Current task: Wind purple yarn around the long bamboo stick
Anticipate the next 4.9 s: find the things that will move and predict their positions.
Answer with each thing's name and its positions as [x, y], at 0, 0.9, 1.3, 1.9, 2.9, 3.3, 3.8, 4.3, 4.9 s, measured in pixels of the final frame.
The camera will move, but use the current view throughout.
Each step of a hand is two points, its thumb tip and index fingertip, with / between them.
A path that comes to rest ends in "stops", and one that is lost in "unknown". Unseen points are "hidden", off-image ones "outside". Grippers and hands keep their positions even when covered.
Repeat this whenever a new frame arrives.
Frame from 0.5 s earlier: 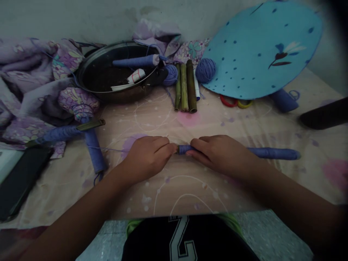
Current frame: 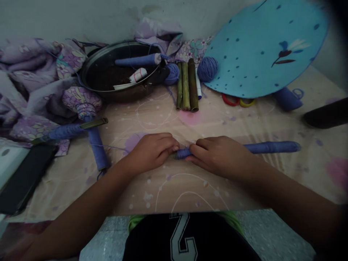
long bamboo stick wrapped in purple yarn: [237, 150] [231, 151] [222, 150] [223, 147] [221, 150] [221, 149] [226, 143] [237, 151] [234, 152]
left hand: [175, 148]/[176, 151] [176, 146]/[175, 150] [176, 146]/[176, 154] [175, 141]/[175, 148] [174, 138]/[174, 143] [173, 138]/[173, 144] [176, 143]/[175, 149] [174, 149]/[173, 149] [173, 147]/[174, 147]
right hand: [189, 158]/[194, 152] [188, 158]/[194, 153] [188, 162]/[194, 153] [189, 157]/[193, 146] [185, 159]/[190, 150] [186, 158]/[191, 149] [193, 147]/[197, 139] [190, 145]/[197, 144] [188, 157]/[192, 152]

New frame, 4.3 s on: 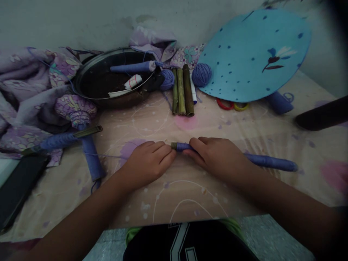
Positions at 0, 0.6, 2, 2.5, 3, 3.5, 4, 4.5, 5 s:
long bamboo stick wrapped in purple yarn: [234, 157] [231, 158] [226, 152] [230, 158] [235, 158] [222, 159] [224, 154] [230, 155] [236, 158]
purple yarn strand: [126, 158] [124, 158] [128, 156] [129, 155] [129, 151] [128, 155] [131, 155] [127, 156] [124, 157]
right hand: [187, 151]/[194, 150] [185, 164]/[189, 158] [188, 151]/[196, 147] [187, 152]/[193, 150] [186, 162]/[193, 159] [185, 170]/[191, 164] [190, 157]/[196, 152] [190, 148]/[196, 147] [187, 158]/[194, 156]

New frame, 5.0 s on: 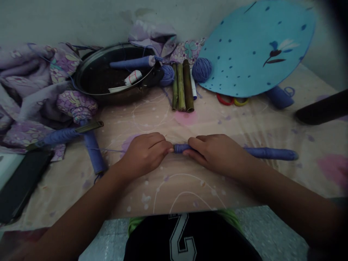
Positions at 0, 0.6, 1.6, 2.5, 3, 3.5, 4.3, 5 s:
long bamboo stick wrapped in purple yarn: [234, 152] [240, 154] [223, 146] [232, 150] [237, 153] [234, 154] [225, 153] [231, 146]
purple yarn strand: [125, 151] [128, 151] [131, 151] [127, 149] [131, 148] [130, 147] [131, 147] [137, 149]
left hand: [171, 150]/[170, 149] [175, 151]/[172, 153] [175, 146]/[172, 152] [168, 147]/[169, 145] [173, 149]/[172, 148] [169, 147]/[174, 150] [173, 145]/[173, 149] [180, 155]/[178, 154]
right hand: [187, 152]/[193, 150] [186, 157]/[194, 156] [188, 149]/[195, 142] [192, 137]/[198, 138] [188, 143]/[196, 144] [186, 157]/[193, 154] [186, 155]/[192, 153] [193, 138]/[199, 137]

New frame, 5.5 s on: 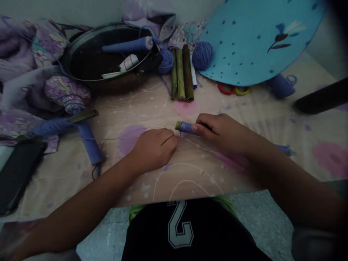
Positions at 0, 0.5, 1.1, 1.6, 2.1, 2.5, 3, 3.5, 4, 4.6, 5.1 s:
long bamboo stick wrapped in purple yarn: [233, 138] [239, 141] [236, 142] [233, 143] [231, 141] [228, 140] [221, 138] [221, 133] [230, 134] [239, 141] [230, 140]
left hand: [177, 143]/[174, 143] [178, 142]/[175, 140] [180, 145]/[177, 145] [180, 137]/[178, 139] [179, 134]/[176, 137] [178, 133]/[175, 137] [174, 130]/[170, 136] [169, 136]/[171, 141] [169, 140]/[171, 141] [172, 142]/[175, 141] [177, 141]/[173, 144]
right hand: [189, 128]/[198, 133] [188, 137]/[197, 140] [187, 139]/[195, 142] [186, 139]/[196, 145] [185, 141]/[193, 140] [185, 142]/[192, 139] [183, 145]/[191, 140] [189, 143]/[196, 138] [189, 133]/[197, 131] [189, 138]/[197, 138] [187, 149]/[195, 145]

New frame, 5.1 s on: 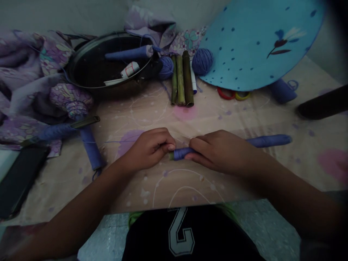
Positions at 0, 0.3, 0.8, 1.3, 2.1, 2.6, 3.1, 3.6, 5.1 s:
long bamboo stick wrapped in purple yarn: [231, 147] [220, 145] [231, 146] [239, 147] [223, 145] [225, 140] [238, 148] [223, 148] [244, 151]
short bamboo spool of purple yarn: [60, 131] [60, 131] [60, 131] [60, 131] [60, 131] [60, 131] [60, 131] [60, 131] [61, 141]
left hand: [176, 147]/[173, 150] [174, 142]/[173, 148] [174, 145]/[173, 148] [176, 149]/[172, 152] [173, 143]/[172, 150] [173, 151]/[174, 152] [169, 150]/[171, 149] [172, 150]/[174, 155] [171, 145]/[171, 149]
right hand: [186, 155]/[195, 151] [186, 154]/[194, 147] [188, 140]/[199, 141] [189, 152]/[197, 152] [189, 153]/[195, 146] [190, 143]/[197, 139] [187, 144]/[195, 144] [190, 164]/[196, 156] [188, 150]/[195, 150]

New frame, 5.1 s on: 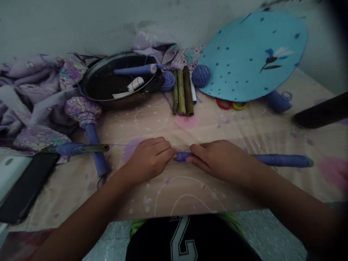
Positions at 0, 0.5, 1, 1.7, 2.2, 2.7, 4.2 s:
long bamboo stick wrapped in purple yarn: [243, 159] [222, 159] [230, 145] [235, 150] [225, 153] [230, 149] [225, 152]
short bamboo spool of purple yarn: [75, 149] [74, 150] [74, 150] [80, 158] stops
purple yarn strand: [134, 144] [134, 147] [136, 148] [126, 152] [128, 153] [128, 149] [125, 155]
left hand: [173, 153]/[173, 156] [175, 154]/[174, 159] [176, 158]/[176, 160] [170, 153]/[172, 154] [174, 150]/[173, 154] [173, 150]/[172, 150] [171, 149]/[169, 149]
right hand: [189, 158]/[196, 157] [189, 164]/[196, 161] [201, 140]/[206, 138] [193, 159]/[202, 156] [190, 165]/[197, 158] [192, 142]/[201, 140] [184, 160]/[174, 144]

